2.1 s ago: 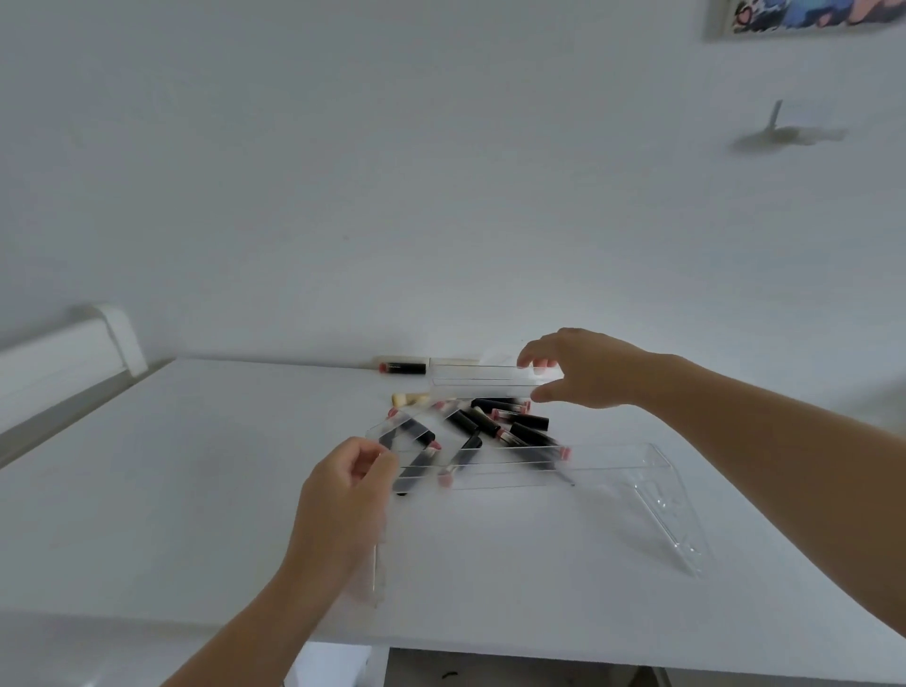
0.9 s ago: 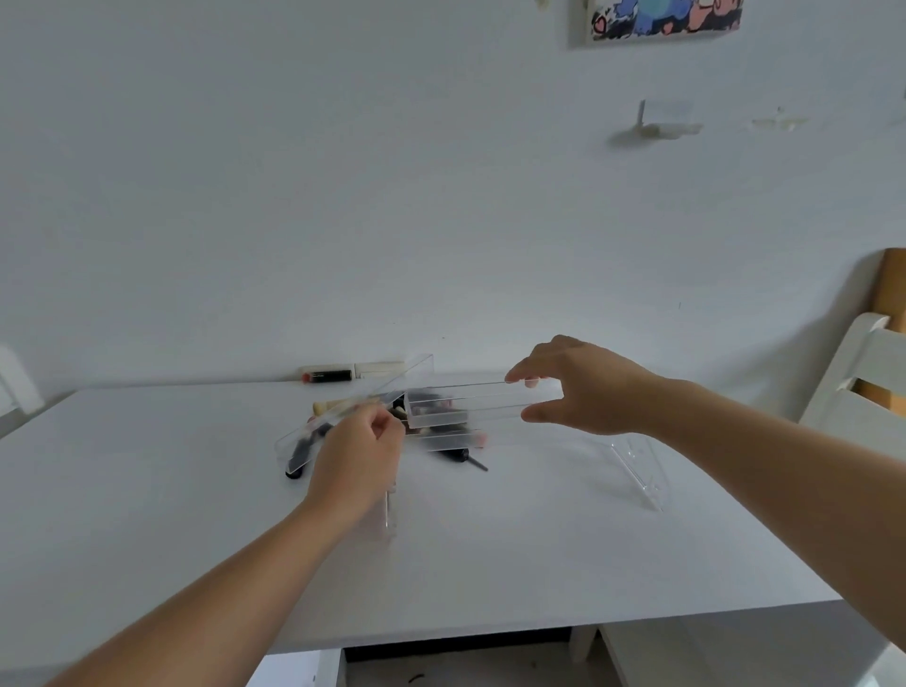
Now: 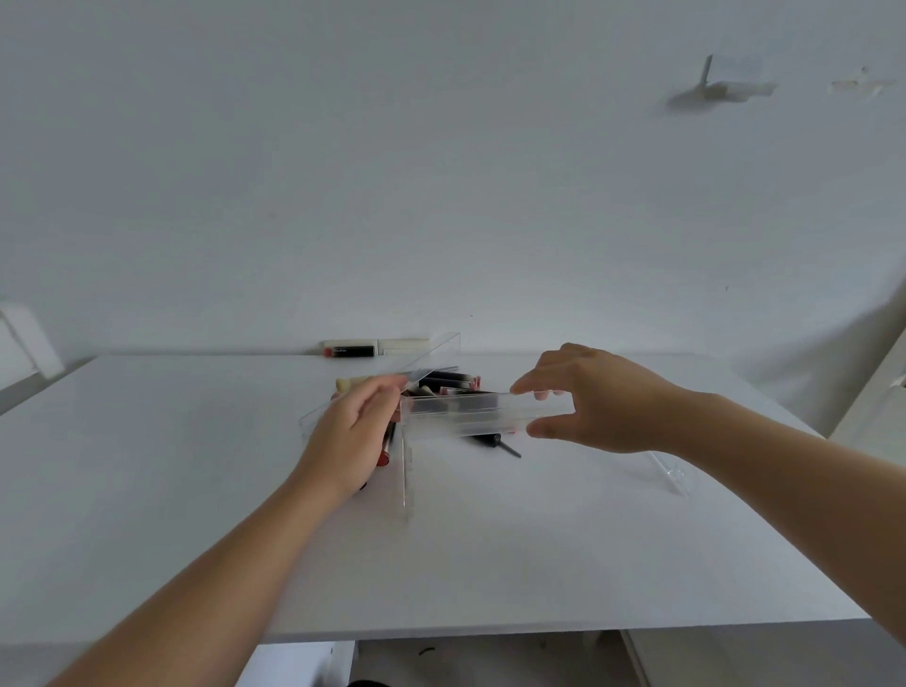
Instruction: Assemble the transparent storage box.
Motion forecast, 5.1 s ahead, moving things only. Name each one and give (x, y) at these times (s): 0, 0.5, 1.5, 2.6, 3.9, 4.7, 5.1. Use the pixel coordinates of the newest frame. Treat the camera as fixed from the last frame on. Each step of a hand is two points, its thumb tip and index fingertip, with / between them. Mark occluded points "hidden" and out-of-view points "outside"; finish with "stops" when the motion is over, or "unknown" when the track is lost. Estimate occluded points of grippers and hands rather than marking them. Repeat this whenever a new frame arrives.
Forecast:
clear acrylic storage rack: (531, 439) (526, 441) (522, 422) stops
left hand: (389, 385)/(413, 378) (404, 397)/(421, 386) (396, 397)/(405, 381) (407, 404)/(415, 380) (396, 409)/(408, 374) stops
right hand: (523, 420)/(505, 386) (529, 434)/(510, 398) (527, 433)/(510, 427) (532, 430)/(510, 418) (645, 399)/(633, 415) (641, 396)/(639, 413) (640, 413)/(635, 408)

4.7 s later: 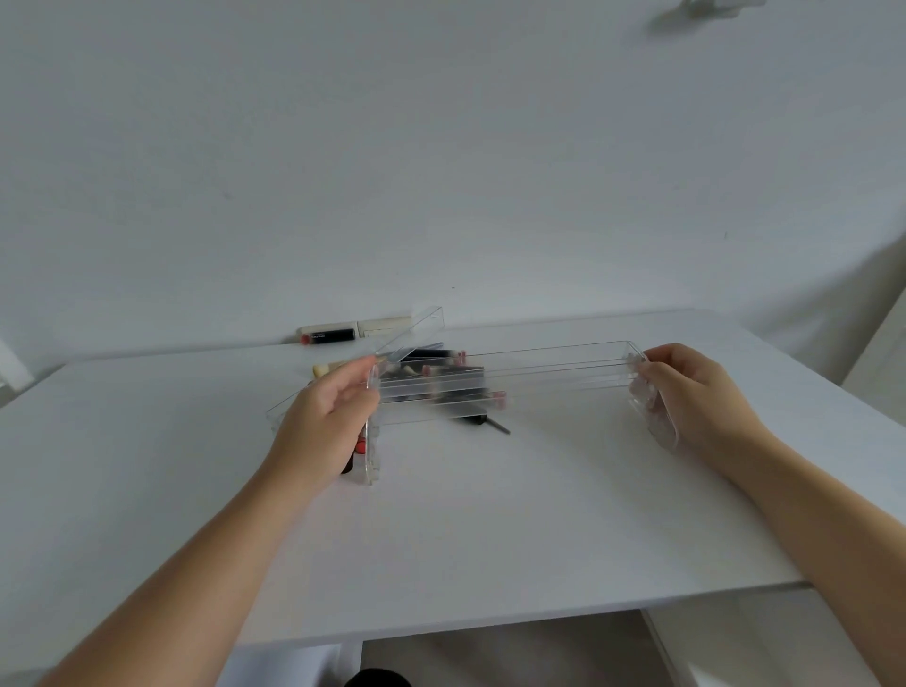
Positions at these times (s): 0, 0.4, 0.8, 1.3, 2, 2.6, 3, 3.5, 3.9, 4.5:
clear acrylic shelf tray: (372, 356) (372, 356) (372, 356) (372, 356) (372, 356) (372, 356) (372, 356) (372, 356) (372, 348) (383, 334)
left hand: (369, 389)/(378, 352) (368, 396)/(376, 354) (370, 402)/(375, 355) (367, 409)/(380, 356) (381, 416)/(390, 362) (381, 405)/(385, 354) (408, 398)/(412, 355) (418, 409)/(421, 360) (392, 347)/(378, 317) (340, 349)/(349, 346)
right hand: (635, 357)/(634, 376) (635, 375)/(630, 371) (633, 377)/(629, 369) (636, 378)/(630, 373) (645, 370)/(649, 379) (650, 381)/(644, 377) (642, 381)/(639, 334) (617, 396)/(596, 353) (619, 397)/(597, 346) (621, 359)/(609, 336)

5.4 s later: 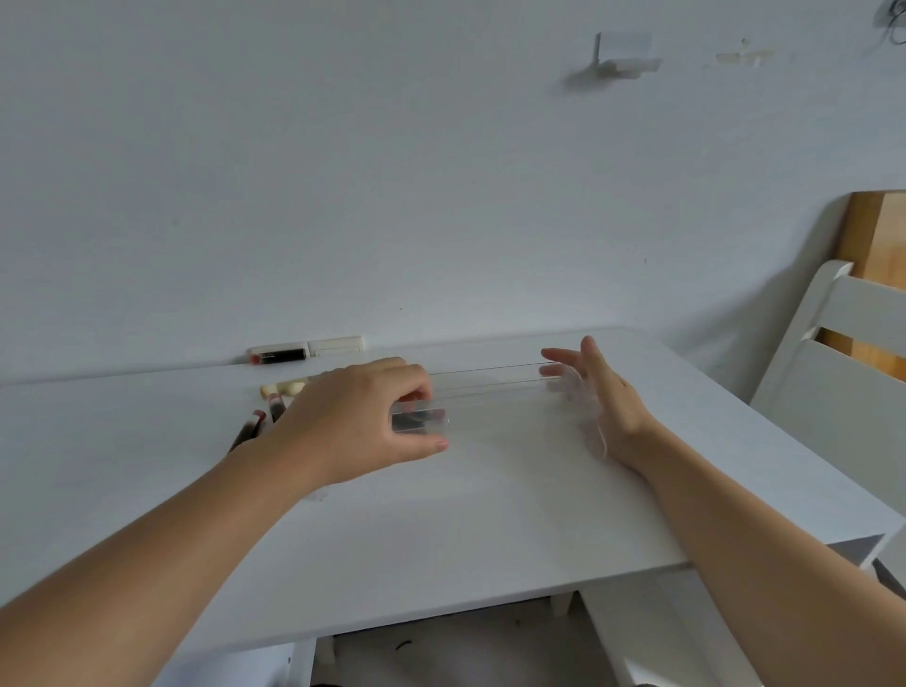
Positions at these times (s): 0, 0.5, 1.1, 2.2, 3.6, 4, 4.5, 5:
clear acrylic storage rack: (460, 411) (460, 415) (458, 417) (459, 416) (463, 419) (479, 423) (485, 425) (506, 423)
clear acrylic shelf tray: (467, 411) (467, 411) (467, 411) (467, 411) (462, 416) (478, 421) (484, 420) (505, 420)
clear acrylic shelf tray: (439, 422) (457, 443) (462, 449) (460, 450) (462, 455) (481, 462) (487, 461) (508, 460)
left hand: (446, 444)/(417, 407) (460, 460)/(441, 422) (456, 473)/(439, 430) (324, 447)/(328, 393) (333, 450)/(329, 408) (351, 460)/(341, 423) (352, 451)/(344, 422) (356, 428)/(347, 426)
right hand: (584, 337)/(540, 353) (585, 336)/(539, 354) (578, 342)/(540, 355) (556, 359)/(545, 354) (582, 401)/(558, 395) (602, 413)/(576, 397) (602, 410)/(583, 416) (619, 409)/(603, 421)

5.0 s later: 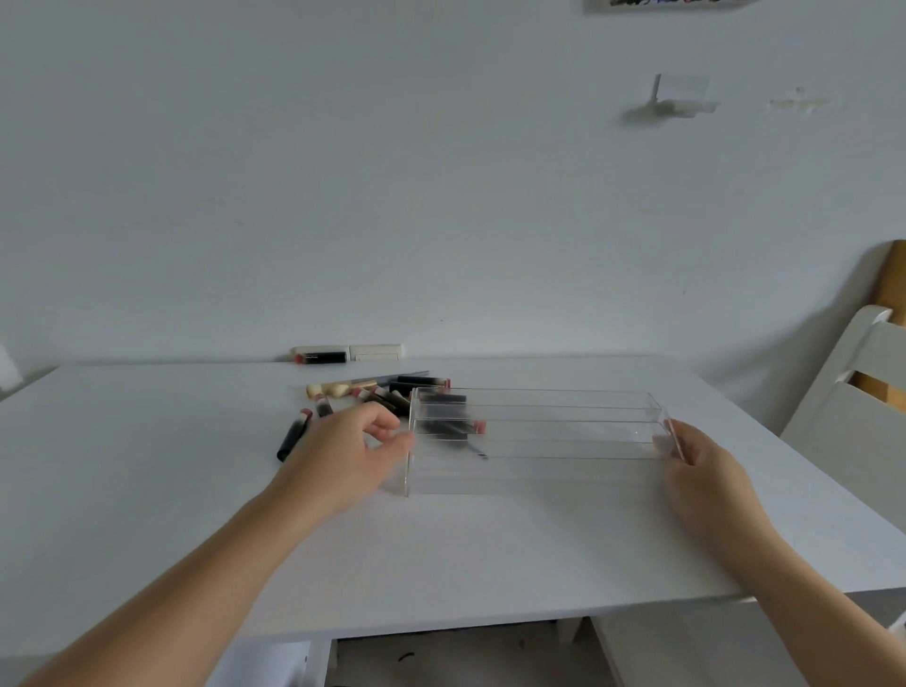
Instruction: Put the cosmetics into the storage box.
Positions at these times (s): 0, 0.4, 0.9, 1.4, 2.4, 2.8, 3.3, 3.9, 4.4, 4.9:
clear acrylic storage rack: (541, 441) (526, 454) stops
clear acrylic shelf tray: (541, 438) (526, 449) stops
bunch of black lipsticks: (320, 412) (320, 412) (323, 416) (330, 402) (331, 399) (334, 400) (328, 399) (461, 342) (509, 353) (504, 376)
bunch of black lipsticks: (406, 394) (406, 394) (403, 396) (394, 395) (377, 370) (371, 382) (459, 326) (531, 366) (550, 381) (572, 382)
left hand: (407, 434)/(397, 431) (363, 433)/(349, 387) (351, 431)/(336, 386) (340, 418)/(341, 385) (325, 407)/(336, 395) (312, 414)/(324, 410) (326, 402)/(323, 418) (466, 357)/(478, 342) (509, 370)/(522, 358) (504, 389)/(513, 381)
right hand: (663, 437)/(646, 447) (546, 358)/(536, 332) (401, 398)/(416, 374) (388, 408)/(400, 387) (372, 383)/(383, 380) (369, 400)/(386, 395) (451, 342)/(470, 347) (520, 382)/(535, 388) (534, 399)/(539, 398) (557, 414)/(566, 399)

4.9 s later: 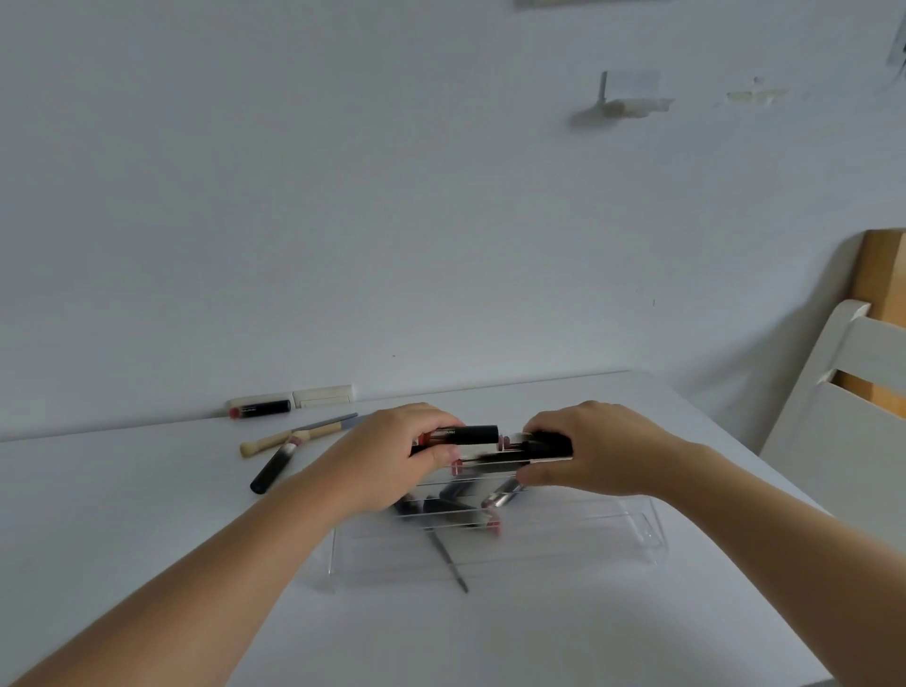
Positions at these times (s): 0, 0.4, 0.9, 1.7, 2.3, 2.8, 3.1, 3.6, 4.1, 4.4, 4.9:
bunch of black lipsticks: (450, 436) (445, 451) (435, 465) (404, 492) stops
bunch of black lipsticks: (524, 450) (532, 452) (539, 456) (471, 483) stops
pair of black lipsticks: (275, 466) (275, 466) (275, 466) (290, 469) (299, 471) (354, 452) (376, 460) (393, 463) (386, 432) (397, 448) (381, 432)
bunch of black lipsticks: (453, 507) (453, 507) (453, 507) (453, 507) (453, 507) (453, 507) (473, 472) (470, 465) (461, 459) (459, 454) (473, 411)
left hand: (456, 445)/(467, 433) (462, 460)/(477, 432) (454, 492)/(481, 427) (325, 419)/(335, 408) (306, 477)/(308, 447) (337, 465)/(374, 439) (358, 474)/(388, 450) (363, 471)/(402, 453) (377, 443)/(382, 440) (415, 463)/(377, 464) (369, 442)/(363, 448)
right hand: (517, 473)/(529, 447) (521, 474)/(529, 444) (526, 472)/(520, 435) (495, 396)/(490, 404) (479, 439)/(472, 444) (499, 462)/(460, 449) (509, 465)/(453, 459) (480, 483)/(449, 467) (472, 469)/(460, 454) (460, 468)/(465, 450) (477, 425)/(490, 424)

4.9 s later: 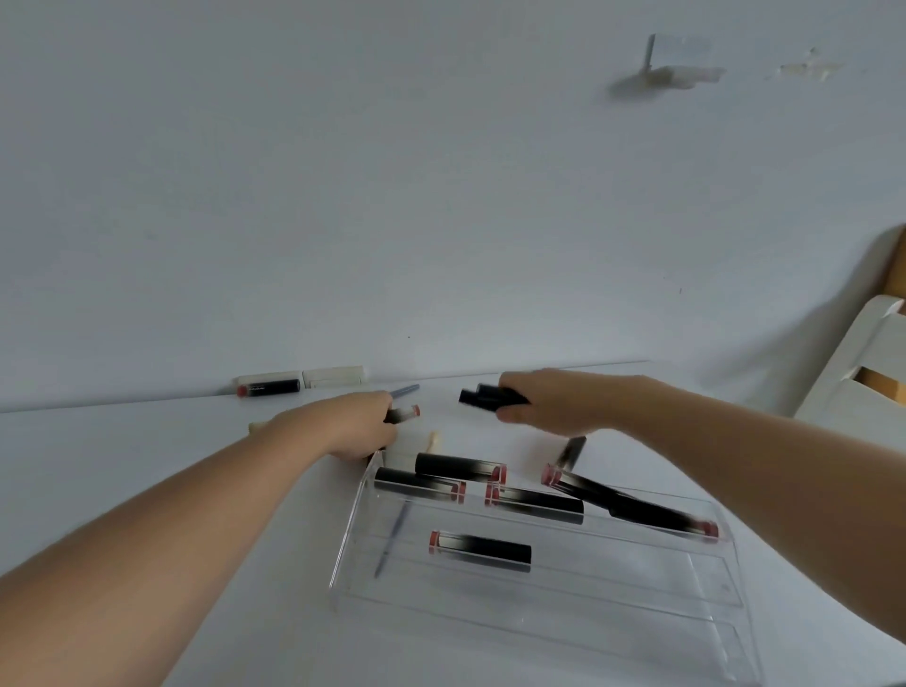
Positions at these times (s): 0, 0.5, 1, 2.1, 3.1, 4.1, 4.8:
pair of black lipsticks: (396, 416) (428, 412) (469, 536) (384, 526) (350, 523) stops
bunch of black lipsticks: (495, 398) (559, 457) (571, 540) (529, 531) stops
pair of gray-handled makeup brushes: (333, 414) (333, 414) (333, 414) (333, 414) (357, 406) (288, 380) (392, 423)
black lipstick with pink end: (269, 387) (269, 387) (269, 387) (269, 387) (269, 387) (271, 394) (363, 425)
black lipstick with pink end: (569, 455) hidden hidden hidden (469, 418) (411, 417) (568, 362)
thin gray makeup brush: (402, 516) (402, 516) (402, 516) (402, 516) (402, 516) (412, 506) (508, 345)
left hand: (383, 426)/(377, 432) (429, 417)/(440, 403) (465, 532)/(477, 502) (406, 545)/(411, 441) (348, 413)/(346, 418) (285, 391)/(265, 395) (357, 440)/(343, 440)
right hand: (497, 412)/(511, 413) (566, 478)/(583, 475) (574, 564)/(580, 535) (540, 550)/(513, 452) (482, 430)/(474, 419) (448, 457)/(423, 457) (552, 368)/(558, 378)

